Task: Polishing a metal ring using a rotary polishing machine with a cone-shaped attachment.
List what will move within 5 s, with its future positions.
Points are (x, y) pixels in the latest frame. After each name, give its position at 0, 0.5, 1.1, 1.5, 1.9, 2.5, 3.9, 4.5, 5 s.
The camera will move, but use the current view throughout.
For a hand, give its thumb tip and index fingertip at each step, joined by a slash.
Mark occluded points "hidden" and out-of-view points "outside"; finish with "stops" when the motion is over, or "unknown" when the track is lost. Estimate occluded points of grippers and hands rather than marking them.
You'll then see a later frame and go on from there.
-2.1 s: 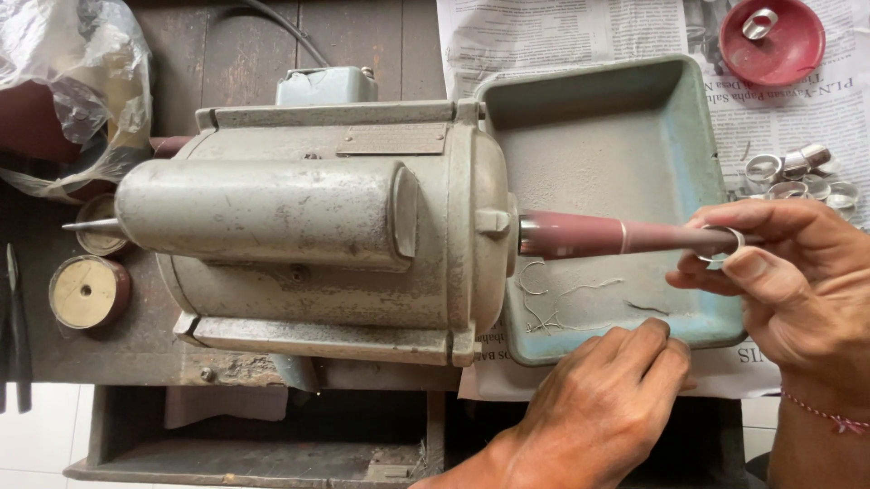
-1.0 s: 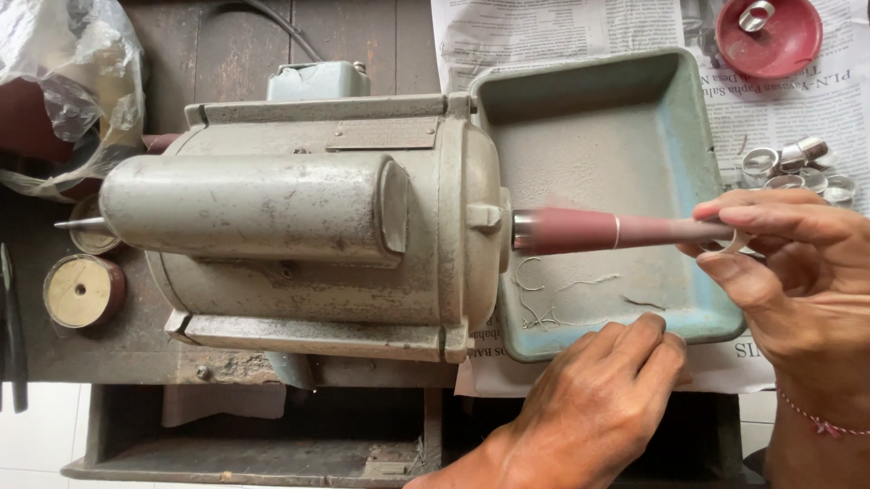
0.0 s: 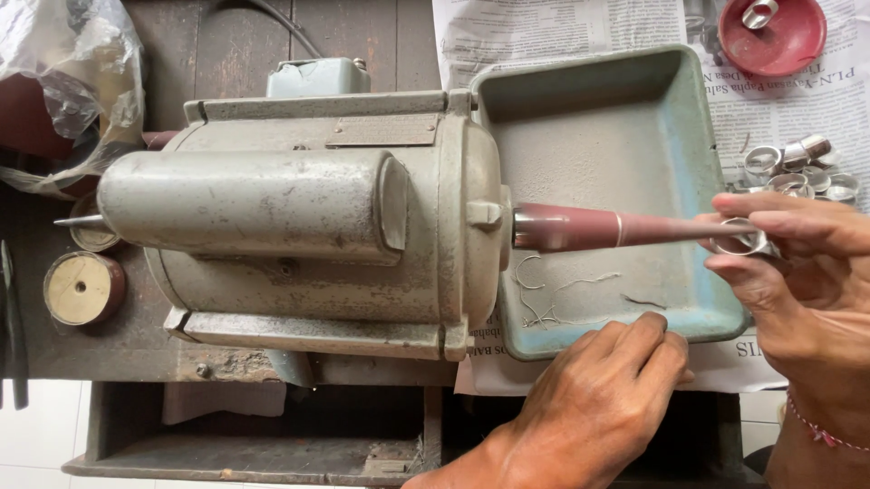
silver metal ring: (738, 238) (725, 241) (727, 231) (732, 226) (723, 241) (728, 225) (720, 227) (716, 236) (719, 236)
left hand: (687, 361)/(667, 363) (663, 361)/(666, 362) (656, 354)/(666, 354) (661, 351)/(664, 363) (661, 355)/(666, 358) (660, 352)/(670, 348) stops
right hand: (716, 257)/(768, 225) (712, 264)/(727, 223) (728, 246)/(738, 209) (730, 244)/(749, 200) (718, 256)/(737, 221) (711, 238)/(741, 209) (694, 251)/(766, 227) (696, 252)/(749, 234) (696, 250)/(748, 243)

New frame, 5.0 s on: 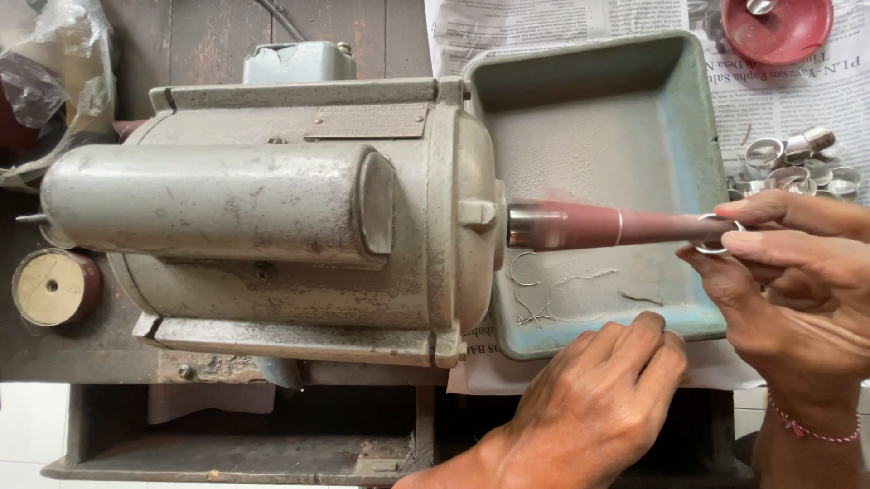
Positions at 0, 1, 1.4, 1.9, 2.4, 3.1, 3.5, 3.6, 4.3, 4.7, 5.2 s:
silver metal ring: (719, 234) (726, 234) (725, 231) (729, 232) (730, 223) (761, 235) (743, 231) (744, 228) (742, 221) (804, 232) (831, 256)
right hand: (694, 248)/(749, 241) (695, 239)/(738, 248) (699, 235)/(744, 229) (705, 245)/(759, 238) (702, 223)/(745, 241) (731, 242)/(798, 230) (716, 240)/(786, 238) (719, 237)/(784, 236) (731, 210)/(754, 237) (764, 233)/(802, 224) (837, 277)/(843, 230)

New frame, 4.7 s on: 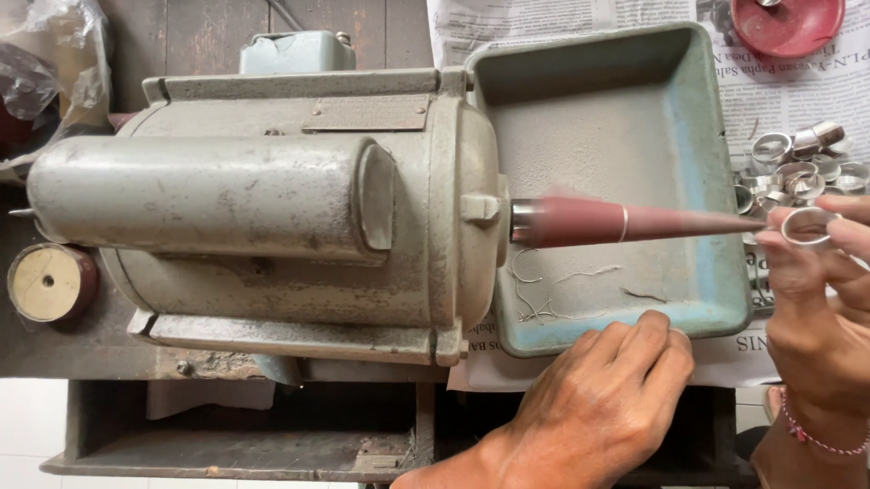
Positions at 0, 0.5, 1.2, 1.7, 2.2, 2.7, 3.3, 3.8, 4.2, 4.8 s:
silver metal ring: (809, 227) (836, 252) (767, 240) (767, 258) (746, 247) (760, 235) (751, 229) (745, 239) (750, 226) (729, 241)
right hand: (768, 228)/(807, 219) (843, 272)/(849, 225) (758, 252)/(788, 222) (722, 264)/(775, 245) (752, 251)/(778, 224) (764, 245)/(783, 214) (757, 241)/(760, 205) (744, 256)/(784, 213) (742, 248)/(794, 209) (745, 252)/(727, 220)

